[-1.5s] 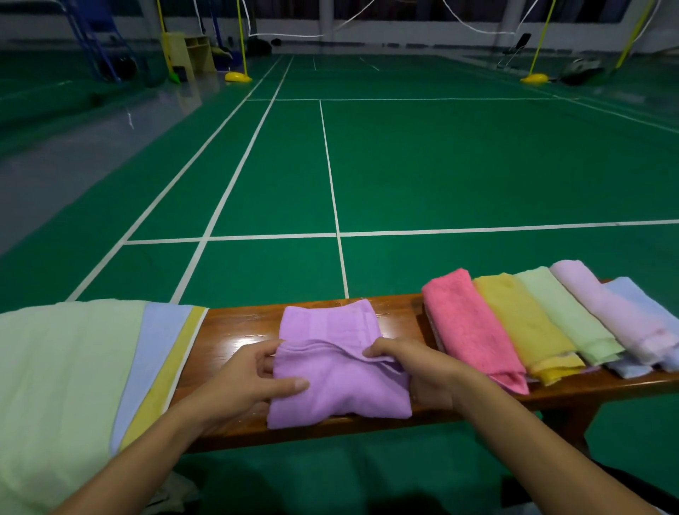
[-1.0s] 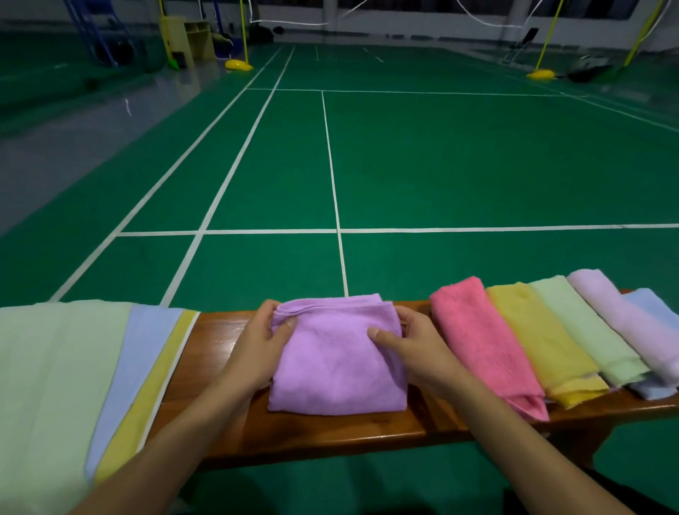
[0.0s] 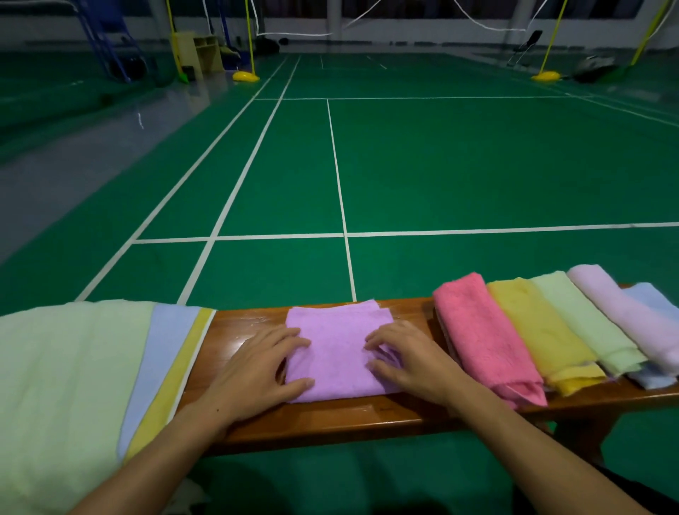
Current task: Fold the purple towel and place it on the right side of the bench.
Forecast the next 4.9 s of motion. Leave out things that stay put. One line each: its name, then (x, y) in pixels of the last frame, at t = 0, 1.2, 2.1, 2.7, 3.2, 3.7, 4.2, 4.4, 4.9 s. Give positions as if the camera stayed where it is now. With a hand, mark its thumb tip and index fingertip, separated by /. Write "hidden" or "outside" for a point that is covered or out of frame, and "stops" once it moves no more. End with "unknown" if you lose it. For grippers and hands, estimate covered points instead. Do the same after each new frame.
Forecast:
purple towel: (339, 351) (334, 339) (324, 367) (329, 378) (328, 374) (362, 352) (522, 328) (611, 312) (631, 299)
left hand: (314, 379)/(311, 339) (285, 335)/(290, 337) (321, 361)/(324, 331) (293, 336)/(288, 348) (308, 340)/(303, 326) (336, 308)/(325, 301) (516, 296)/(501, 278) (607, 280)/(588, 261) (648, 322)/(629, 295)
right hand: (369, 362)/(367, 347) (383, 345)/(379, 344) (331, 370)/(329, 330) (343, 371)/(352, 351) (319, 372)/(333, 320) (404, 362)/(387, 325) (594, 355)/(579, 344) (676, 348)/(674, 331) (678, 332)/(668, 319)

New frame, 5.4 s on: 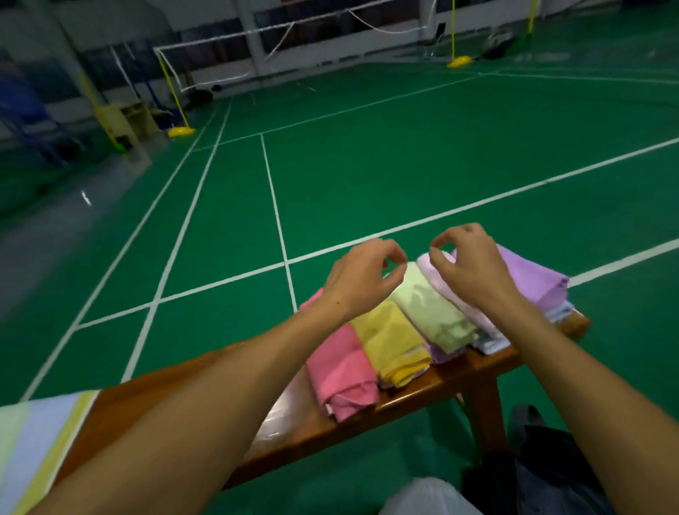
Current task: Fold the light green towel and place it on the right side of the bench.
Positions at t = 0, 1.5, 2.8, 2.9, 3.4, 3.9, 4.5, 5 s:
light green striped towel: (10, 435) outside (192, 443) (186, 440) (152, 442) (144, 407) (119, 402) (46, 415)
left hand: (402, 267)/(401, 264) outside (124, 438)/(124, 412) (115, 444)/(118, 424) (10, 399)/(13, 376) outside outside outside
right hand: (433, 252)/(433, 248) outside (244, 389)/(232, 378) (242, 387)/(227, 379) (226, 319)/(212, 312) (208, 284)/(208, 253) (186, 256)/(202, 265) (109, 241)/(177, 269)

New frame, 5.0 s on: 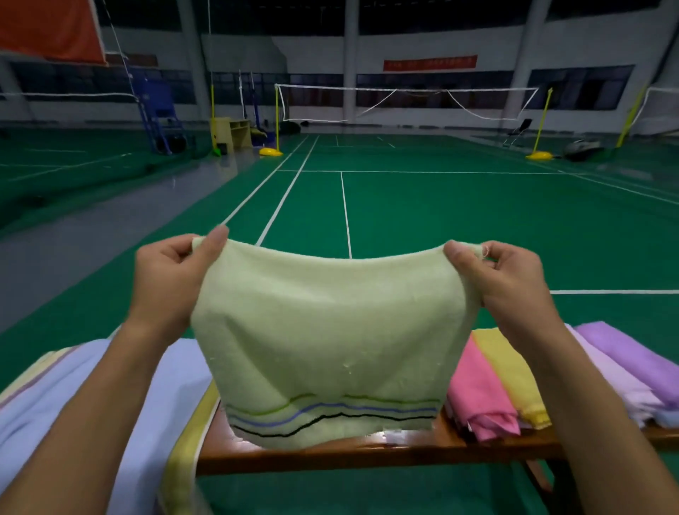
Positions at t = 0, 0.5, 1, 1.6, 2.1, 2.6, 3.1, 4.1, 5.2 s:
light green striped towel: (334, 345) (325, 396) (323, 405) (330, 404) (333, 398) (313, 399) (315, 406) (306, 399) (338, 354)
left hand: (223, 231)/(216, 272) (241, 282)/(232, 307) (261, 325)/(260, 324) (300, 384)/(301, 378) (339, 389)/(340, 376) (359, 404)/(364, 394) (339, 389)/(338, 385) (318, 369)/(311, 364) (313, 285)/(302, 279)
right hand: (450, 243)/(459, 273) (402, 293)/(410, 313) (385, 331)/(394, 323) (397, 404)/(408, 409) (385, 403)/(385, 406) (364, 417)/(353, 395) (368, 431)/(375, 429) (348, 361)/(346, 359) (367, 289)/(367, 277)

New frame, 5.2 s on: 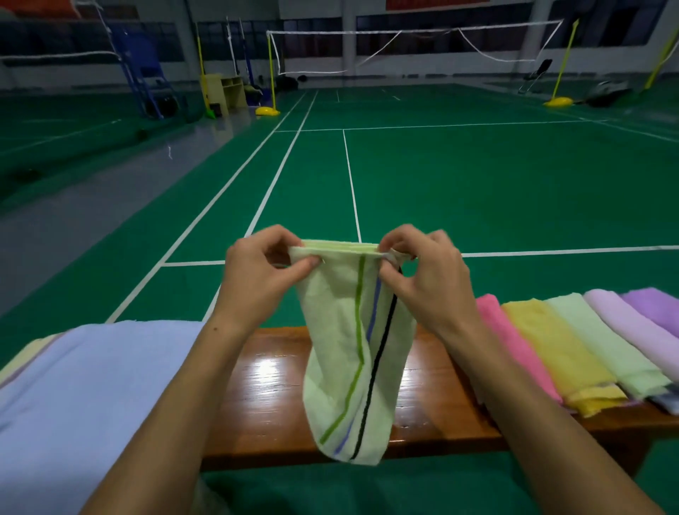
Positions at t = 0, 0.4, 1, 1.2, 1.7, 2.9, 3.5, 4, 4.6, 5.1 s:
light green striped towel: (350, 345) (355, 305) (359, 392) (352, 385) (347, 392) (355, 378) (355, 371) (350, 358) (354, 388) (352, 371)
left hand: (316, 261)/(302, 254) (304, 228)/(296, 224) (317, 287)/(302, 288) (321, 305)/(308, 304) (319, 313)/(299, 286) (331, 398)/(333, 364) (327, 428)/(323, 394) (318, 400)/(317, 389) (324, 418)/(318, 410) (323, 351)/(327, 337)
right hand: (383, 264)/(383, 248) (402, 228)/(419, 199) (379, 284)/(379, 265) (370, 296)/(368, 284) (367, 309)/(368, 292) (374, 382)/(368, 371) (371, 423)/(365, 391) (370, 394)/(371, 383) (375, 407)/(378, 407) (377, 380)/(369, 362)

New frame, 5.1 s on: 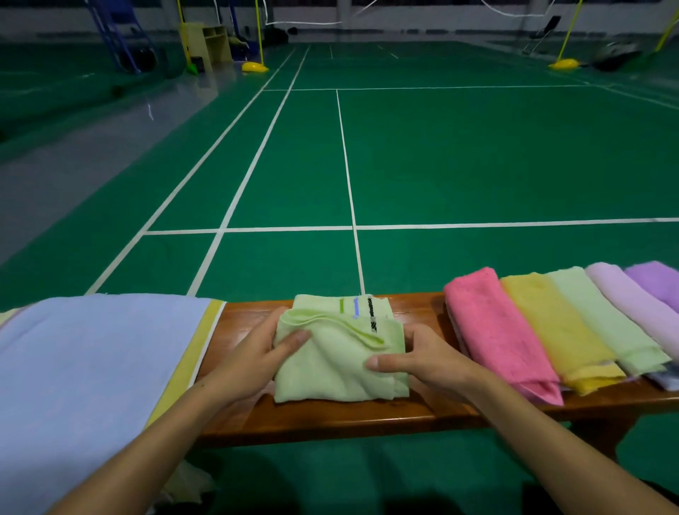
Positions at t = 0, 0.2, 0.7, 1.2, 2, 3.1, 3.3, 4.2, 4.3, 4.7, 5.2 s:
light green striped towel: (341, 350) (342, 356) (333, 372) (333, 372) (333, 356) (331, 353) (317, 359) (318, 377) (315, 375) (331, 379) (431, 324)
left hand: (309, 330)/(314, 314) (308, 330)/(314, 315) (300, 327)/(283, 310) (325, 359)/(323, 321) (296, 413)/(304, 365) (277, 331)/(267, 328) (310, 350)/(315, 324) (298, 339)/(290, 332) (298, 335)/(289, 326) (313, 325)/(303, 318) (436, 293)/(417, 262)
right hand: (368, 360)/(359, 340) (370, 344)/(360, 327) (384, 320)/(391, 309) (338, 367)/(334, 333) (365, 403)/(358, 367) (372, 321)/(393, 320) (335, 348)/(329, 322) (310, 364)/(325, 326) (303, 366)/(320, 316) (341, 381)/(336, 316) (469, 327)/(457, 306)

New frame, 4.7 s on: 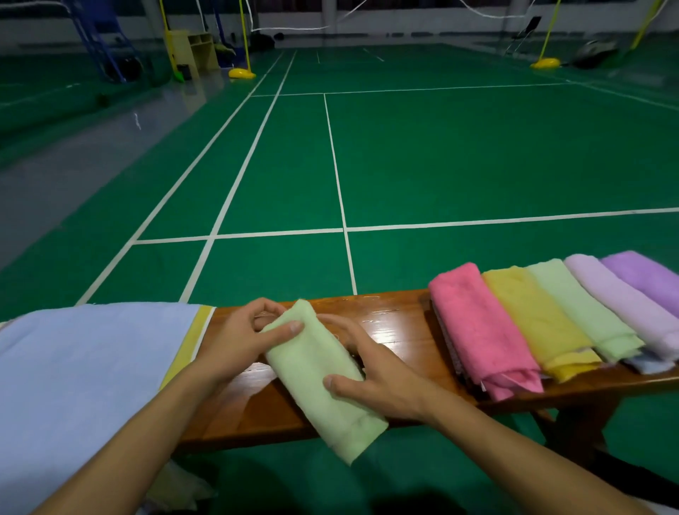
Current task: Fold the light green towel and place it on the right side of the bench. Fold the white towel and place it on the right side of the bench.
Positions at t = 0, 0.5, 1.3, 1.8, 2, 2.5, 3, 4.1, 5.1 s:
light green striped towel: (320, 379) (428, 322) (477, 315) stops
bluish-white towel: (83, 384) (83, 384) (83, 384) (83, 384) (83, 384) (36, 432) (107, 422) (324, 387) (315, 335)
left hand: (300, 325)/(291, 319) (418, 289)/(400, 260) (468, 320)/(456, 290) (237, 348)/(238, 326) (106, 383)/(104, 368) outside (62, 348)/(61, 357) (263, 358)/(264, 348) (203, 228)/(197, 209)
right hand: (328, 380)/(322, 316) (451, 321)/(439, 301) (494, 312)/(491, 298) (322, 334)/(319, 320) (188, 378)/(187, 363) (124, 380)/(154, 364) (248, 307)/(241, 286) (404, 351)/(389, 337) (423, 235)/(444, 193)

